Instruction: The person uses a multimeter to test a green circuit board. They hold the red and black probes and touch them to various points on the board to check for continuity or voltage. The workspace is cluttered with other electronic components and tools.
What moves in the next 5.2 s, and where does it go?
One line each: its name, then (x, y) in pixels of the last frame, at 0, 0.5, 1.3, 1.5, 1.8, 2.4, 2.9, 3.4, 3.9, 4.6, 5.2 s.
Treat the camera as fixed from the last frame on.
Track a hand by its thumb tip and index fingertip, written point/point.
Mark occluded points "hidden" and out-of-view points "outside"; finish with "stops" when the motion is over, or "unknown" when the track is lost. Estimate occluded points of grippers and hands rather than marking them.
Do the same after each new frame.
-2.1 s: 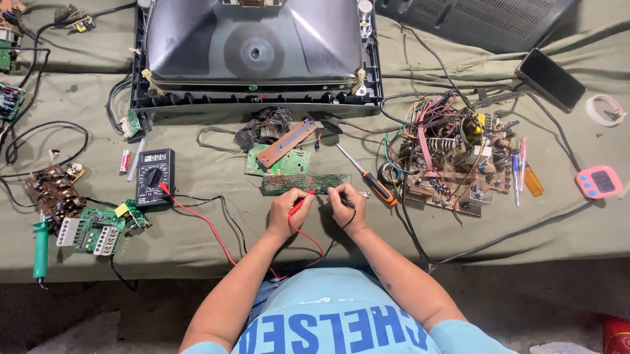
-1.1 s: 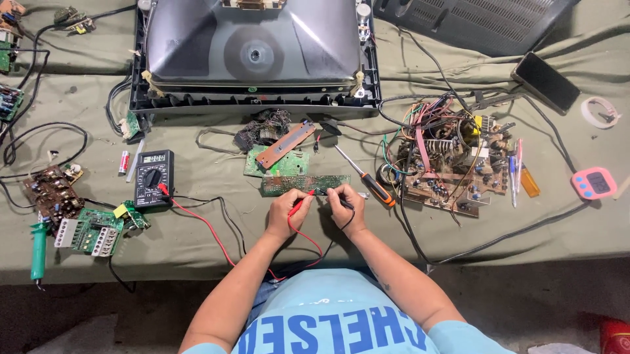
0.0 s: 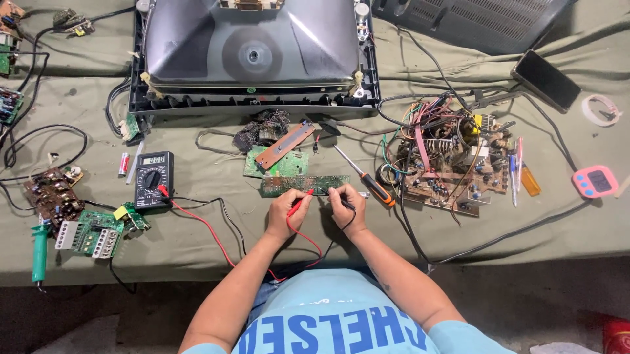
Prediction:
red multimeter probe: (298, 205) (299, 205) (300, 205) (300, 205) (300, 205) (301, 205) (301, 206) (301, 205) (300, 205) (295, 220) (266, 225)
black multimeter probe: (342, 202) (341, 201) (344, 202) (340, 201) (340, 201) (340, 202) (340, 202) (339, 202) (339, 202) (322, 216) (292, 228)
left hand: (309, 197)/(308, 199) (308, 197)/(308, 199) (311, 198)/(310, 200) (310, 198)/(310, 200) (310, 198)/(309, 199) (312, 199)/(311, 201) (312, 200)/(311, 202) (311, 200)/(311, 201) (310, 200)/(310, 200) (305, 212)/(307, 208) (283, 216)/(277, 205)
right hand: (331, 187)/(331, 196) (330, 187)/(331, 198) (334, 186)/(333, 197) (327, 189)/(332, 197) (329, 188)/(334, 197) (330, 189)/(335, 197) (329, 190)/(334, 198) (329, 189)/(334, 197) (327, 190)/(332, 198) (314, 212)/(313, 206) (296, 239)/(291, 217)

